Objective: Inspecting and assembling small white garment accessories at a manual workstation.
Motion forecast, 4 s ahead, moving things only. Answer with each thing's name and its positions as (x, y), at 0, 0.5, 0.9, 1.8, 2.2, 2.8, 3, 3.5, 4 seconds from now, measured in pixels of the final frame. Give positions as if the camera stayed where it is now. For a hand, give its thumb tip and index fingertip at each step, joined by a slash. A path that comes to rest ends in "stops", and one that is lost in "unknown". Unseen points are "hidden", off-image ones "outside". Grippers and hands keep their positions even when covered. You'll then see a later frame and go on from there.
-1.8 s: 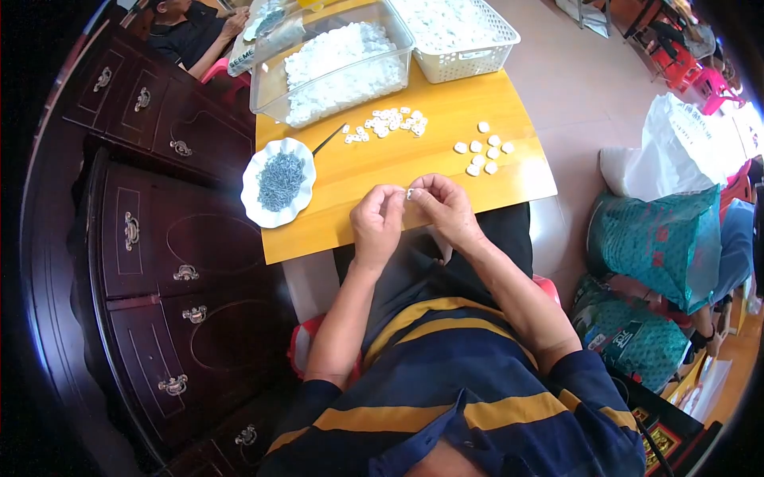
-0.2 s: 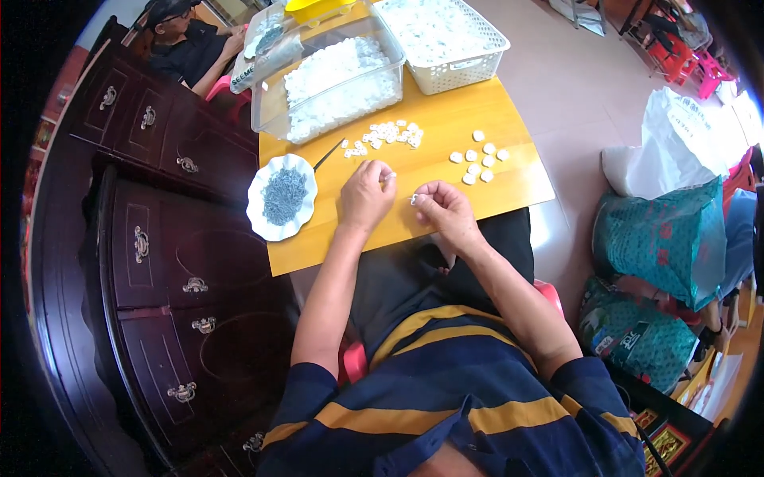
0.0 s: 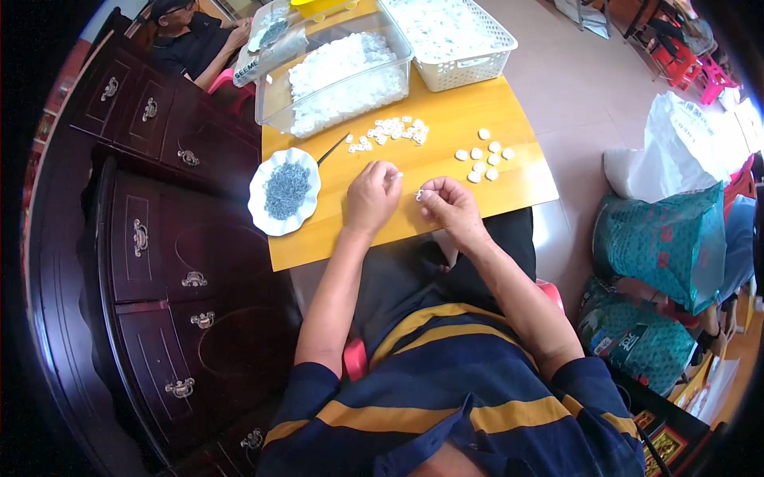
white plastic cap piece: (399, 174) (403, 194) (400, 194) (402, 193) (404, 195) (403, 193) (404, 194) stops
left hand: (397, 177)/(392, 175) (402, 198)/(403, 190) (400, 196)/(402, 190) (400, 198)/(398, 183) (405, 200)/(402, 186) (403, 201)/(403, 185) (403, 201)/(403, 185) (403, 200)/(403, 186) (406, 202)/(408, 189)

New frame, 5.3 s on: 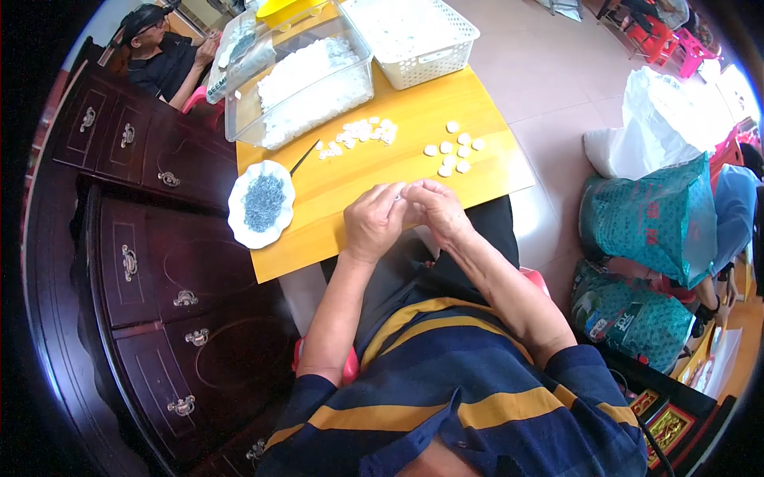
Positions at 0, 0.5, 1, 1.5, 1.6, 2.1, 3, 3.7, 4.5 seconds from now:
small white plastic clip piece: hidden hidden (398, 140) (398, 140) (398, 140) (397, 157) (397, 188) (395, 190) hidden
left hand: (403, 199)/(401, 185) (394, 167)/(387, 144) (391, 164)/(389, 157) (382, 170)/(377, 171) (374, 176)/(371, 176) (368, 183)/(369, 179) (388, 187)/(386, 179) (391, 188)/(390, 179) (374, 187)/(372, 182)
right hand: (405, 187)/(405, 193) (460, 172)/(462, 175) (476, 160)/(482, 160) (424, 142)/(424, 134) (411, 141)/(409, 133) (401, 143)/(406, 141) (404, 185)/(404, 181) (404, 188)/(405, 184) (388, 187)/(389, 183)

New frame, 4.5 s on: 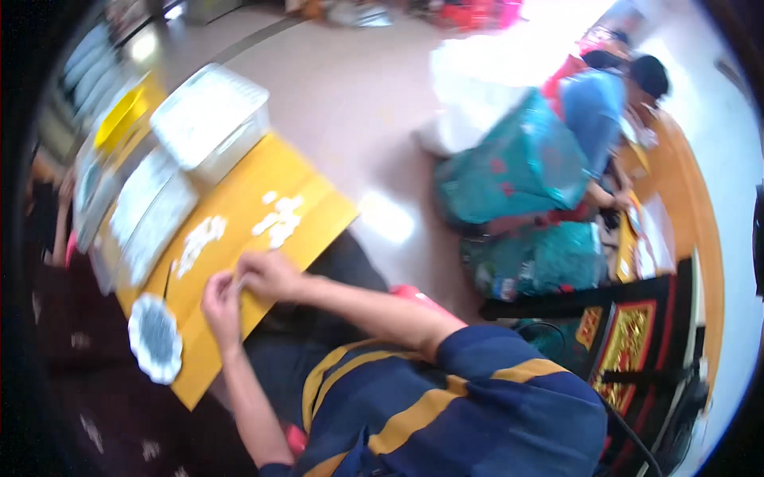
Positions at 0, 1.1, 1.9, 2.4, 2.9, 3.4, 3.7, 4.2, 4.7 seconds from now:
white plastic cap piece: hidden hidden hidden hidden hidden hidden (211, 249) (208, 255) (231, 278)
left hand: (234, 283)/(231, 279) (236, 284)/(236, 278) (238, 284)/(235, 276) (247, 278)/(237, 261) (217, 259)/(211, 247) (211, 246)/(207, 240) (214, 250)/(210, 247) (214, 257)/(209, 254) (233, 280)/(234, 273)

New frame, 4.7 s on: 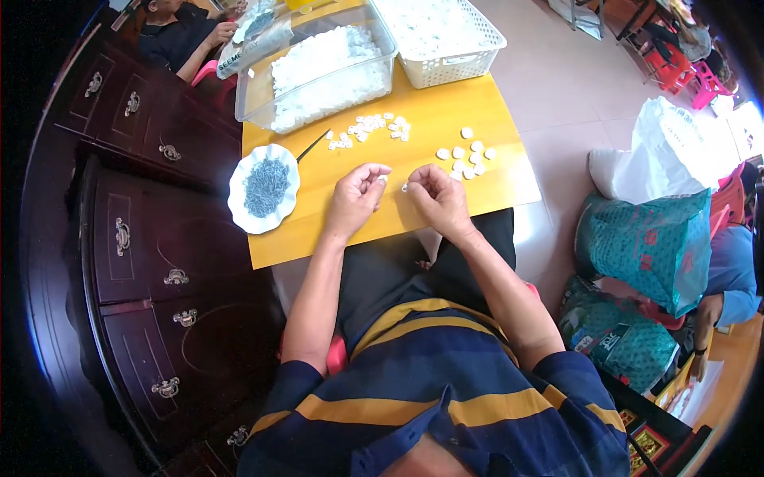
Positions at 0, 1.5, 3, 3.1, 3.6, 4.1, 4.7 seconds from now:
white plastic cap piece: (383, 178) (370, 174) (396, 186) (397, 185) (400, 188) (403, 191) (414, 190)
left hand: (385, 180)/(389, 175) (367, 174)/(370, 171) (397, 193)/(398, 177) (398, 193)/(399, 178) (400, 195)/(402, 181) (404, 201)/(407, 185) (418, 197)/(419, 177)

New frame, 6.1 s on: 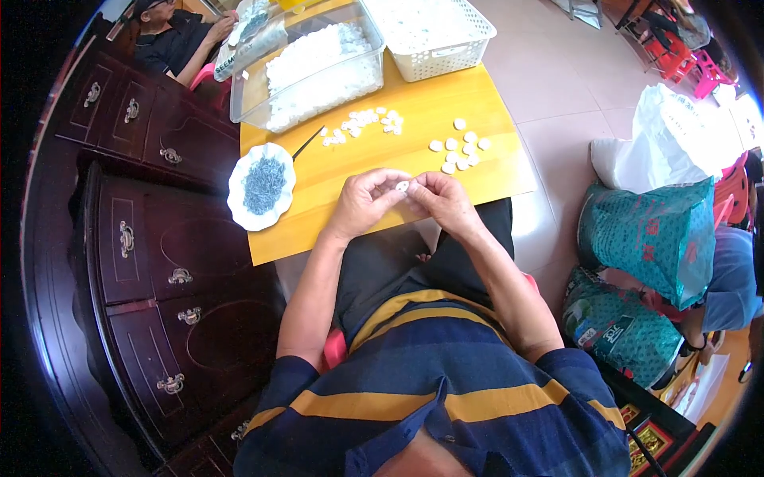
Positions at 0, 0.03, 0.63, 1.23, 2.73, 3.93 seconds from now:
white plastic cap piece: (402, 186) (402, 186) (401, 192) (401, 190) (366, 161) (387, 177)
left hand: (404, 191)/(408, 180) (404, 191)/(408, 180) (402, 196)/(407, 186) (406, 199)/(412, 188) (362, 163)/(366, 154) (379, 173)/(383, 169)
right hand: (409, 185)/(407, 191) (409, 186)/(407, 192) (407, 191)/(407, 199) (408, 191)/(409, 201) (410, 180)/(414, 184) (397, 177)/(395, 170)

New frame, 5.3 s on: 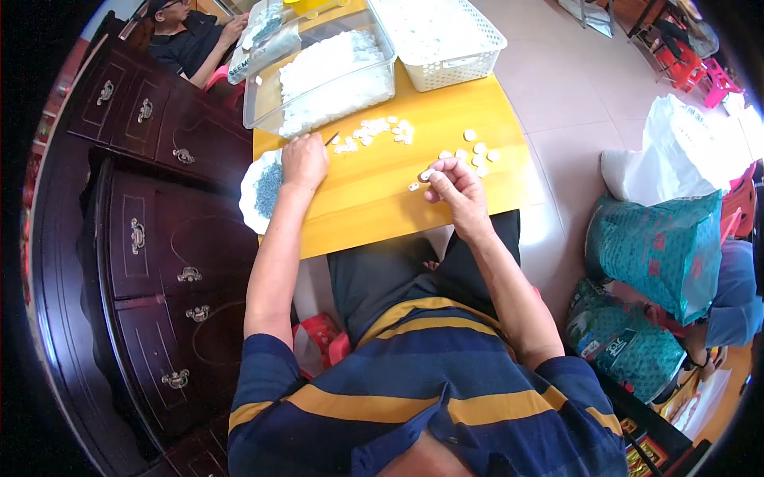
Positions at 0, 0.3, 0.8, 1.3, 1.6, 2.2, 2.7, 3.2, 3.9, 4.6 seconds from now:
thin dark metal tool: (331, 140) (351, 154) (399, 190) (398, 190) (402, 193) (403, 190) (402, 190) (399, 191) (385, 181) (323, 183)
white plastic cap piece: (426, 174) (429, 175) (420, 184) (419, 185) (418, 187) (420, 184) (419, 187) (419, 188) (420, 184) (422, 180)
left hand: (320, 144)/(315, 146) (347, 161)/(344, 159) (391, 197)/(393, 191) (393, 195)/(394, 191) (395, 197)/(396, 192) (398, 195)/(400, 188) (396, 193)/(397, 189) (396, 193)/(400, 192) (382, 187)/(385, 184) (317, 190)/(325, 183)
right hand: (434, 174)/(431, 170) (434, 177)/(429, 174) (427, 184)/(424, 181) (426, 186)/(423, 183) (425, 188)/(422, 186) (426, 185)/(423, 184) (423, 184)/(422, 185) (423, 186)/(423, 186) (424, 181)/(424, 183) (426, 178)/(425, 180)

